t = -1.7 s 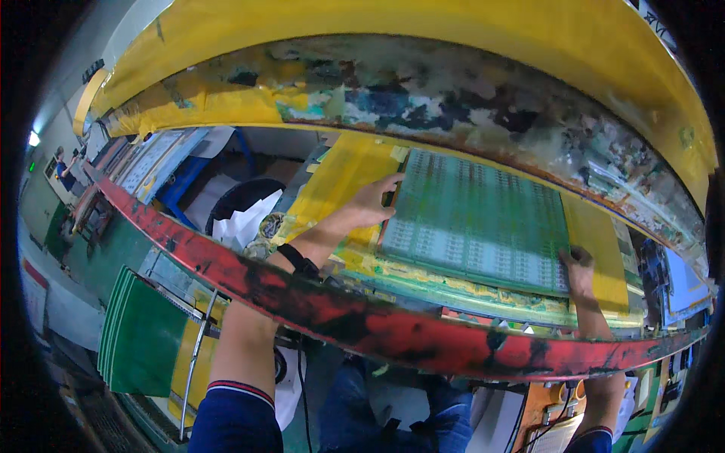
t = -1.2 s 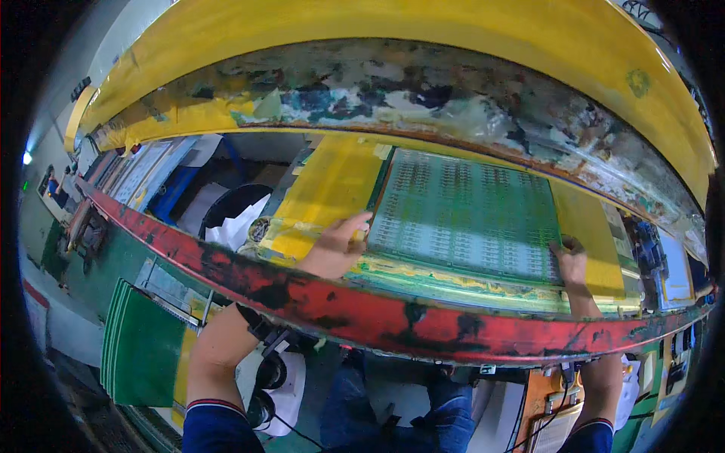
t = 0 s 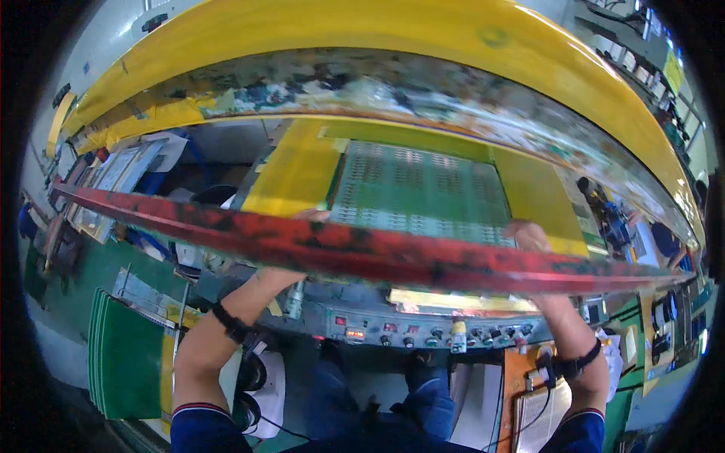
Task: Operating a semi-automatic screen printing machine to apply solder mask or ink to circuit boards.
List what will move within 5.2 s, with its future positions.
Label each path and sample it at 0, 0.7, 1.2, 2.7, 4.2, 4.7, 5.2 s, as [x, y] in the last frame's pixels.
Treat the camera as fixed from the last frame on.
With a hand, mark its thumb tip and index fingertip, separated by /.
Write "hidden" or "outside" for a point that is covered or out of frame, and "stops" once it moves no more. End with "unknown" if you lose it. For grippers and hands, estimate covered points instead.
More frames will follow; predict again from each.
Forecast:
copper-patterned circuit board: [544, 417] [544, 417] [544, 417] [605, 434] [356, 416] [384, 396] [394, 405]
left hand: [323, 245]/[326, 228] [337, 396]/[344, 386] [353, 402]/[361, 393] [408, 408]/[415, 400] [275, 382]/[279, 369] [268, 378]/[275, 368] [296, 376]/[300, 367]
right hand: [501, 255]/[513, 236] outside/[438, 449] [512, 409]/[520, 399] [510, 420]/[515, 414] [469, 405]/[477, 382] [465, 399]/[467, 395] [480, 404]/[483, 394]

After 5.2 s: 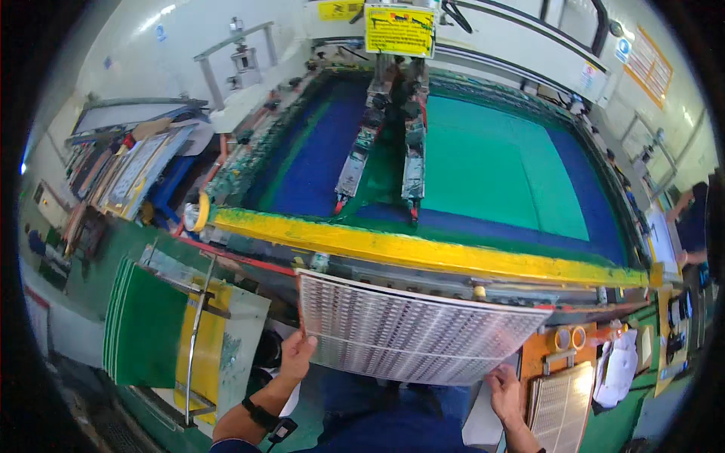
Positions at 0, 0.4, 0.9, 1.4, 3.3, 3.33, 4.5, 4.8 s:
green-coated circuit board: [435, 163] [435, 163] [435, 163] [435, 163] [435, 163] [435, 163] [251, 192] [213, 204]
copper-patterned circuit board: [410, 334] [403, 331] [406, 332] [405, 334] [619, 243] [622, 243] [517, 180] [443, 165]
left hand: [314, 339]/[318, 331] [307, 334]/[312, 328] [314, 338]/[318, 332] [309, 333]/[314, 327] [329, 165]/[331, 168] [332, 161]/[333, 163] [153, 255]/[157, 252] [136, 279]/[140, 279]
right hand: [496, 377]/[498, 367] [484, 376]/[489, 361] [483, 377]/[488, 362] [485, 373]/[488, 367] [663, 302]/[657, 304] [664, 295]/[657, 298] [598, 234]/[596, 228] [555, 215]/[554, 209]

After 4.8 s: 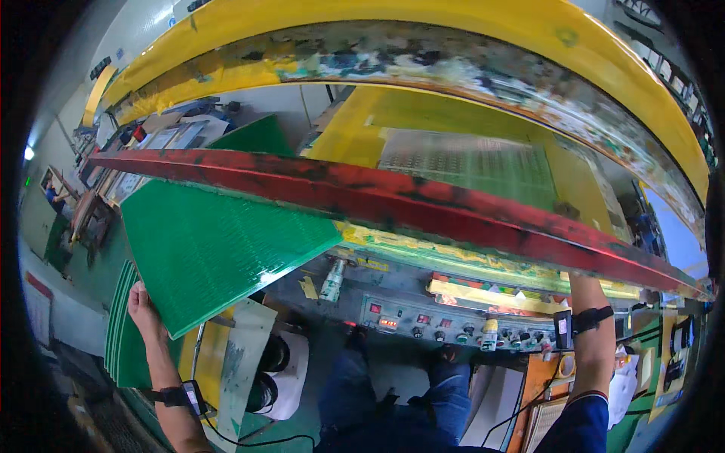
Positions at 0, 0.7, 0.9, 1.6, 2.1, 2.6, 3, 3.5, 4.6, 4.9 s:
green-coated circuit board: [221, 215] [218, 216] [220, 217] [216, 215] [213, 238] [221, 239] [217, 247] [222, 226] [196, 371] [111, 317]
copper-patterned circuit board: [467, 181] [465, 181] [466, 174] [470, 186] [463, 189] [467, 190] [459, 189] [448, 202] [448, 202] hidden
left hand: [140, 287]/[144, 287] [143, 286]/[147, 285] [143, 285]/[148, 286] [128, 282]/[133, 283] [147, 289]/[151, 288] [149, 289]/[154, 290] [147, 291]/[151, 290] [147, 305]/[151, 304] [163, 427]/[140, 421] [129, 404]/[108, 396]
right hand: [578, 243]/[577, 237] [587, 264]/[585, 260] [577, 247]/[576, 244] [551, 229]/[549, 232] [563, 213]/[564, 218] [560, 213]/[561, 220] [555, 213]/[557, 222] [367, 187]/[362, 188] [222, 316]/[206, 283] [149, 272]/[127, 247]

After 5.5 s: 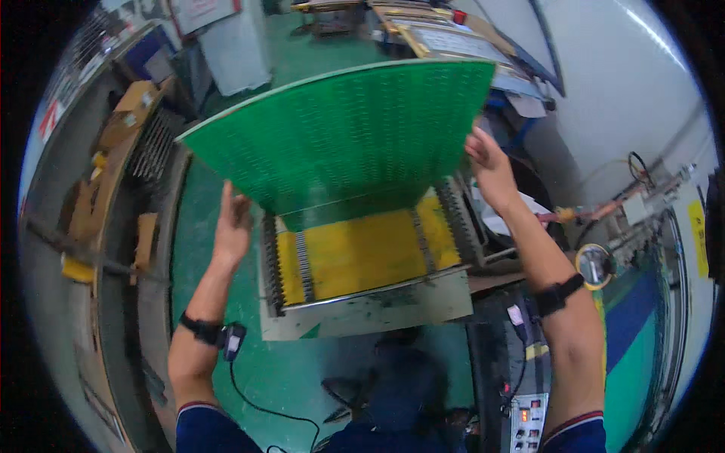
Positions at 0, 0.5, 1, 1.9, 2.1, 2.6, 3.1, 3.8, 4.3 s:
green-coated circuit board: [349, 142] [356, 154] [403, 227] stops
left hand: [250, 215]/[233, 179] [245, 223]/[237, 184] [426, 298]/[441, 284] [625, 334]/[619, 340] [623, 315]/[616, 314] [628, 348]/[620, 355] [555, 377]/[553, 373] [404, 273]/[394, 264] [607, 387]/[610, 382]
right hand: [477, 167]/[473, 126] [461, 174]/[459, 141] [513, 388]/[515, 370] unknown

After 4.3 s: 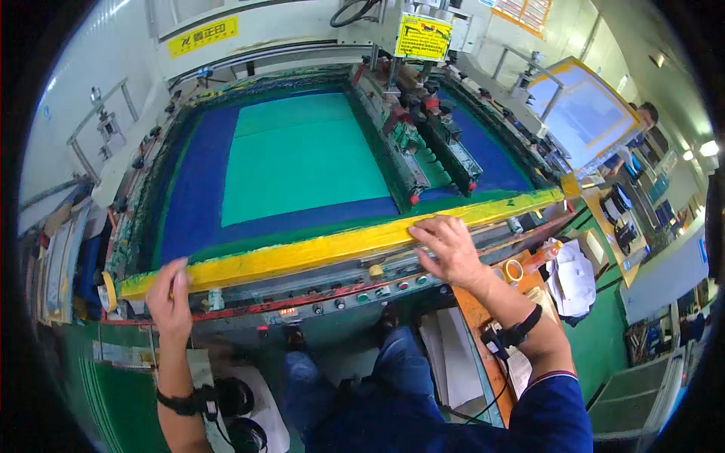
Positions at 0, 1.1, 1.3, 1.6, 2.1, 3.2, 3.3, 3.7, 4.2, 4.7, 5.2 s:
copper-patterned circuit board: hidden hidden hidden [310, 210] [298, 164] [310, 258] [303, 267] [274, 233] [305, 156] [309, 168] [304, 169]
left hand: [176, 276]/[179, 266] [216, 249]/[219, 244] [283, 330]/[285, 319] [215, 229]/[216, 234] [213, 199]/[212, 203] [192, 316]/[189, 284] [181, 325]/[174, 295] [119, 271]/[134, 247] [216, 187]/[222, 169] [230, 196]/[233, 174] [227, 197]/[229, 175]
right hand: [423, 249]/[417, 229] [441, 264]/[429, 238] [450, 274]/[441, 254] [456, 279]/[449, 263] [476, 265]/[473, 249] [465, 238]/[441, 209] [473, 262]/[456, 223] [480, 201]/[443, 190] [430, 148]/[426, 151] [407, 155]/[407, 156] [398, 163]/[402, 161]

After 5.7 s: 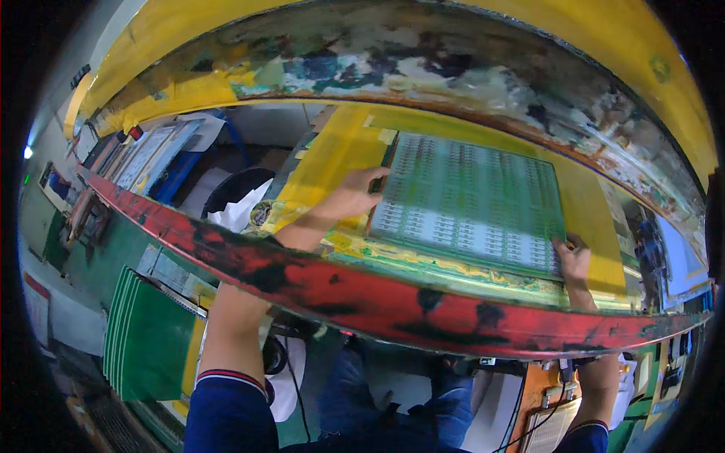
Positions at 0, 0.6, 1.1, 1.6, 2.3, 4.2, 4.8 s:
copper-patterned circuit board: [470, 204] [472, 204] [467, 204] [504, 245] [504, 245] hidden hidden
copper-patterned circuit board: [552, 430] [552, 430] [552, 430] [552, 430] [552, 452] [487, 386] [449, 380]
left hand: [379, 198]/[386, 173] [371, 233]/[375, 210] [373, 232]/[377, 209] [370, 354]/[381, 340] [379, 391]/[391, 382] [388, 388]/[386, 381] [339, 381]/[342, 374]
right hand: [556, 241]/[561, 234] [557, 242]/[561, 236] [556, 241]/[567, 232] [508, 381]/[515, 367] [524, 422]/[531, 412] [520, 447]/[520, 439] [527, 411]/[530, 406]

